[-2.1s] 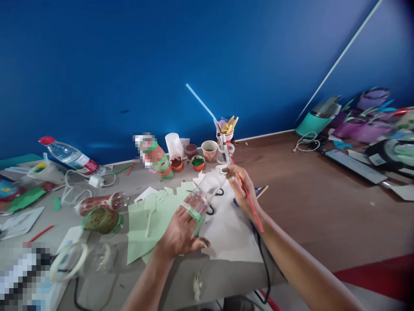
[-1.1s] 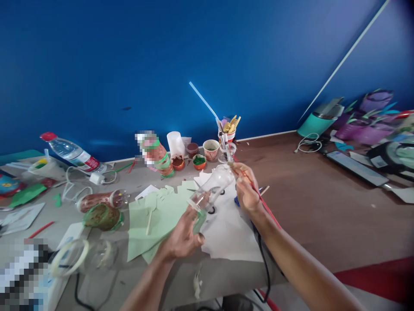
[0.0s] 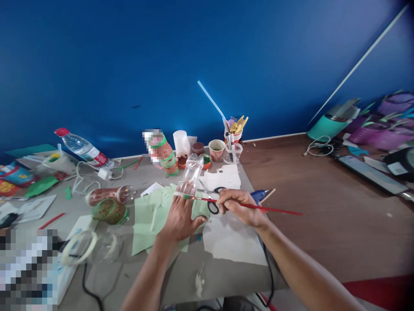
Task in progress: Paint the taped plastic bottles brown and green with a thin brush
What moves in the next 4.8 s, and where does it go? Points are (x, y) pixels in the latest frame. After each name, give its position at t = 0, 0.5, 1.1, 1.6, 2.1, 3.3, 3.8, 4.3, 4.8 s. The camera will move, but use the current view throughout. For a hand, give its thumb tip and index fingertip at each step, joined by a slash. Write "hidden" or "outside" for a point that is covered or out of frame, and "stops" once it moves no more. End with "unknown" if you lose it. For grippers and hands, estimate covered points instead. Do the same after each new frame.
clear plastic bottle with green bands: (190, 176) (188, 176) (189, 177) (190, 177) (192, 178) (199, 182) (220, 198) (219, 195) (200, 180)
thin red paintbrush: (246, 206) (249, 205) (254, 203) (253, 202) (250, 206) (258, 192) (254, 189) (259, 188) (262, 193)
left hand: (208, 220)/(197, 186) (206, 218)/(196, 185) (206, 218)/(196, 186) (205, 217)/(195, 185) (210, 219)/(199, 187) (214, 224)/(206, 190) (225, 250)/(226, 210) (202, 237)/(217, 201) (213, 226)/(205, 191)
right hand: (225, 202)/(219, 206) (227, 203)/(221, 208) (230, 203)/(224, 209) (231, 203)/(226, 207) (226, 205)/(220, 209) (242, 188)/(233, 187) (237, 177)/(237, 165) (242, 179)/(239, 166) (249, 186)/(237, 189)

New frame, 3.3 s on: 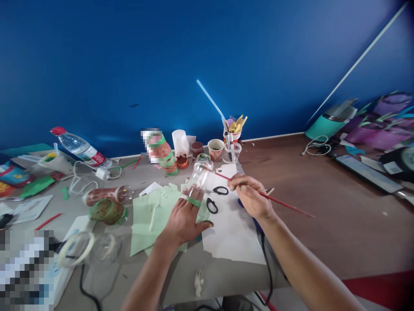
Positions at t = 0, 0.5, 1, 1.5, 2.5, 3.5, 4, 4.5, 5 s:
clear plastic bottle with green bands: (198, 181) (219, 197) (218, 194) (199, 180) (192, 179) stops
thin red paintbrush: (257, 192) (253, 188) (258, 188) (262, 192) (251, 206) (246, 202) (250, 202) (254, 202) (253, 204)
left hand: (213, 224)/(205, 190) (224, 249)/(225, 209) (201, 237)/(217, 201) (212, 226)/(204, 191) (206, 217)/(197, 188) (208, 216)/(201, 189) (207, 216)/(199, 189) (206, 214)/(200, 189) (207, 216)/(203, 193)
right hand: (242, 187)/(232, 186) (236, 177)/(236, 165) (241, 179)/(238, 166) (248, 185)/(237, 188) (227, 201)/(220, 204) (222, 198)/(216, 202) (224, 199)/(220, 205) stops

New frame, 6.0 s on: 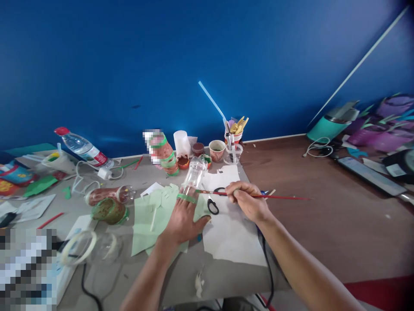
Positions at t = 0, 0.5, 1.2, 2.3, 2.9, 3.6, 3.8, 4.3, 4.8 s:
clear plastic bottle with green bands: (193, 181) (184, 179) (179, 179) (182, 180) (177, 179) (178, 178) (177, 178) (177, 178) (189, 180)
thin red paintbrush: (254, 195) (253, 191) (245, 170) (231, 150) (219, 144) (218, 144) (218, 144) (246, 143) (257, 174)
left hand: (206, 215)/(201, 190) (189, 200)/(187, 184) (183, 195)/(183, 181) (186, 197)/(187, 183) (180, 194)/(183, 181) (181, 194)/(184, 181) (181, 193)/(184, 181) (179, 194)/(185, 182) (178, 198)/(186, 188)
right hand: (231, 193)/(227, 196) (238, 186)/(229, 183) (223, 164)/(218, 164) (214, 153)/(213, 157) (208, 150)/(209, 157) (208, 152)/(207, 157) (208, 151)/(207, 156) (226, 144)/(224, 151) (239, 167)/(231, 168)

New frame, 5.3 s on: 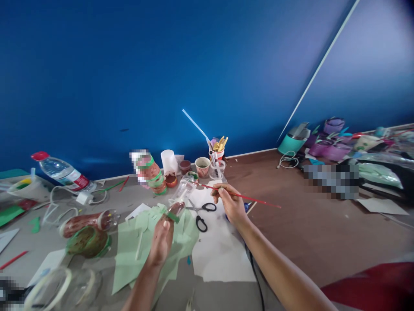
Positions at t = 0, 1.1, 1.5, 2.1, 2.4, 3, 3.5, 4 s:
clear plastic bottle with green bands: (181, 198) (178, 197) (173, 196) (173, 197) (173, 197) (176, 197) (177, 197) (180, 198)
thin red paintbrush: (237, 195) (233, 204) (234, 204) (235, 207) (233, 209) (235, 205) stops
left hand: (167, 220)/(178, 206) (145, 209)/(168, 203) (142, 209)/(162, 203) (142, 210)/(162, 202) (143, 209)/(163, 200) (152, 208)/(170, 204) (160, 214)/(174, 205) (178, 222)/(182, 208)
right hand: (220, 189)/(215, 188) (217, 197)/(211, 199) (218, 197)/(212, 199) (216, 199)/(209, 201) (214, 200)/(208, 201) (217, 197)/(210, 199) stops

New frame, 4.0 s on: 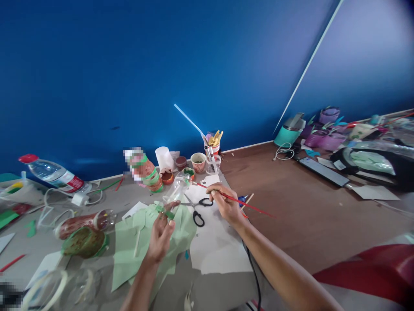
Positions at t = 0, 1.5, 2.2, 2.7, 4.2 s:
clear plastic bottle with green bands: (175, 195) (162, 197) (163, 196) stops
thin red paintbrush: (232, 199) (228, 191) (200, 166) hidden (192, 153)
right hand: (214, 192)/(206, 194) (208, 185)/(204, 184) (192, 169)/(188, 171) unknown

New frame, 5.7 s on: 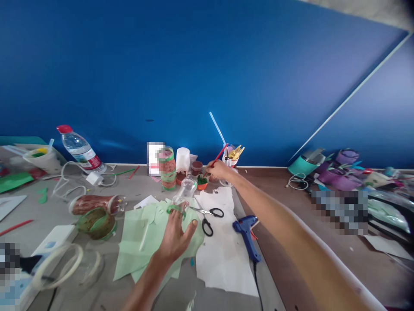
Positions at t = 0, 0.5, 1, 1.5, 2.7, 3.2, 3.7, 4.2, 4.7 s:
clear plastic bottle with green bands: (183, 195) (187, 197) (195, 199) (197, 199) (195, 196) (194, 195) (198, 196) (193, 195) (186, 194)
thin red paintbrush: (215, 160) (255, 184) (257, 205) (256, 211) (253, 213) (255, 214) stops
left hand: (194, 218)/(190, 202) (194, 217)/(192, 204) (197, 220)/(197, 207) (200, 229)/(201, 209) (198, 227)/(199, 205) (200, 229)/(199, 208) (184, 217)/(192, 205) (166, 204)/(182, 199) (156, 201)/(175, 194)
right hand: (209, 170)/(206, 173) (238, 179)/(234, 178) (242, 197)/(238, 195) (238, 200)/(232, 197) (234, 203)/(228, 202) (235, 202)/(230, 201) stops

